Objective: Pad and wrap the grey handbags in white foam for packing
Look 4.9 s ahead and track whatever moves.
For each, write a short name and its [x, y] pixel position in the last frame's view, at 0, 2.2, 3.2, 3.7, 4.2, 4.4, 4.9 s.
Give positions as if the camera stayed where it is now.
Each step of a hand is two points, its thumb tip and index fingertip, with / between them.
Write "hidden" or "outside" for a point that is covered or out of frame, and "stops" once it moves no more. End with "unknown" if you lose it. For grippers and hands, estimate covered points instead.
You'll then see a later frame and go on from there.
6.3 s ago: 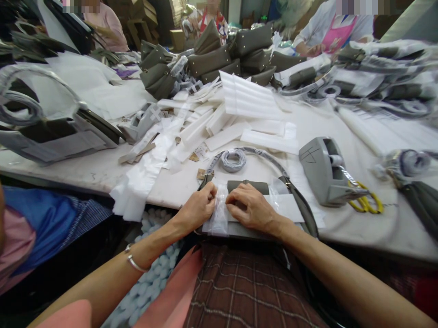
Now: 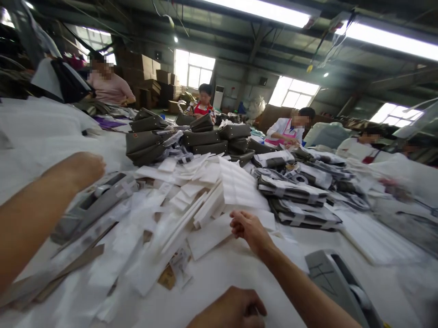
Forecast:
grey handbag with gold clasp: hidden [240, 151] [267, 143] [266, 195] outside outside outside
right hand: [231, 215]/[232, 221] [235, 162]/[233, 156] [276, 120]/[278, 121] unknown

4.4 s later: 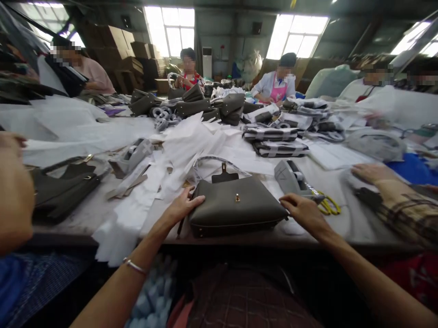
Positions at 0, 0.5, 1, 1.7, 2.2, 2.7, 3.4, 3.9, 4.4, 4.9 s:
grey handbag with gold clasp: [234, 204] [230, 207] [230, 206] [231, 206] [231, 209] [232, 209] [221, 198] [216, 192] [229, 204] [231, 215]
white foam sheet: hidden hidden hidden hidden hidden hidden [183, 144] [181, 142] [206, 126] [227, 196]
left hand: [203, 195]/[196, 186] [223, 236]/[227, 203] [223, 221]/[229, 205] [228, 222]/[231, 208] [227, 249]/[218, 214] [248, 231]/[237, 197] unknown
right hand: [280, 202]/[278, 204] [235, 205]/[235, 199] [245, 226]/[237, 201] [232, 217]/[228, 199] [227, 226]/[223, 199] [237, 204]/[227, 198] [189, 131]/[188, 135] [191, 133]/[187, 136] [218, 142]/[214, 140] [253, 180]/[251, 189]

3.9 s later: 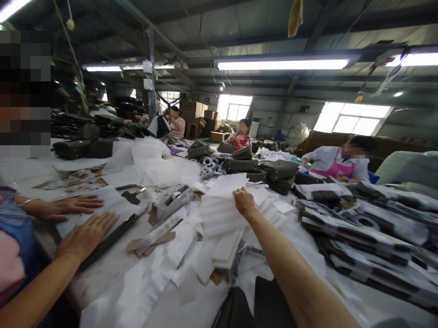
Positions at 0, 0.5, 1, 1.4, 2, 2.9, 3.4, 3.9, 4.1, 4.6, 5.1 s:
grey handbag with gold clasp: [257, 312] outside outside outside outside outside outside outside outside outside outside
white foam sheet: [224, 202] [267, 205] outside outside outside outside outside outside outside outside outside
right hand: [239, 196]/[232, 197] [283, 236]/[274, 228] outside outside outside outside outside outside outside outside outside

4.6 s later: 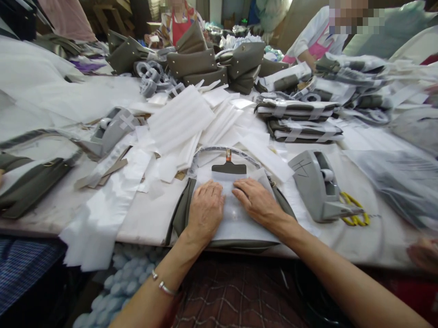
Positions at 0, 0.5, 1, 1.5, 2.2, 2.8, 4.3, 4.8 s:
grey handbag with gold clasp: [229, 214] [231, 214] [232, 218] [230, 223] [237, 222] [241, 219] [244, 215] [240, 218]
left hand: [223, 195]/[223, 189] [229, 194]/[220, 188] [229, 191]/[219, 190] [223, 190]/[219, 188] [223, 207]/[238, 212] [234, 243]/[240, 221] [238, 251]/[244, 230] [229, 241]/[240, 226]
right hand: [232, 194]/[230, 186] [232, 189]/[240, 191] [235, 181]/[241, 168] [245, 175]/[235, 182] [231, 191]/[237, 193] [236, 193]/[237, 195] [243, 224]/[235, 222] [255, 247]/[235, 218]

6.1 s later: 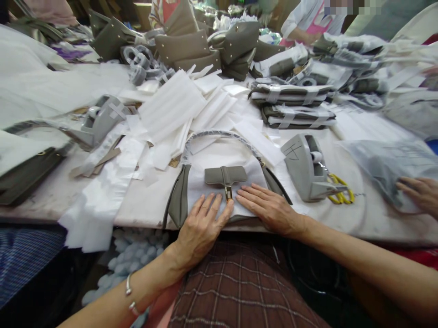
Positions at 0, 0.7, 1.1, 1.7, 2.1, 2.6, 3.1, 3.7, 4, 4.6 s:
left hand: [219, 218]/[233, 204] [220, 222]/[232, 206] [225, 224]/[233, 211] [222, 226]/[229, 216] [222, 226]/[230, 216] [222, 226]/[230, 217] [223, 225]/[231, 218] [225, 224]/[230, 219] [224, 223]/[229, 217] [225, 224]/[233, 207]
right hand: [253, 213]/[236, 201] [232, 199]/[225, 195] [228, 199]/[231, 206] [232, 205]/[231, 202] [232, 200]/[226, 195] [232, 202]/[229, 203] [231, 200]/[227, 199] [230, 203]/[226, 202] [228, 203]/[229, 203] [238, 206]/[231, 205]

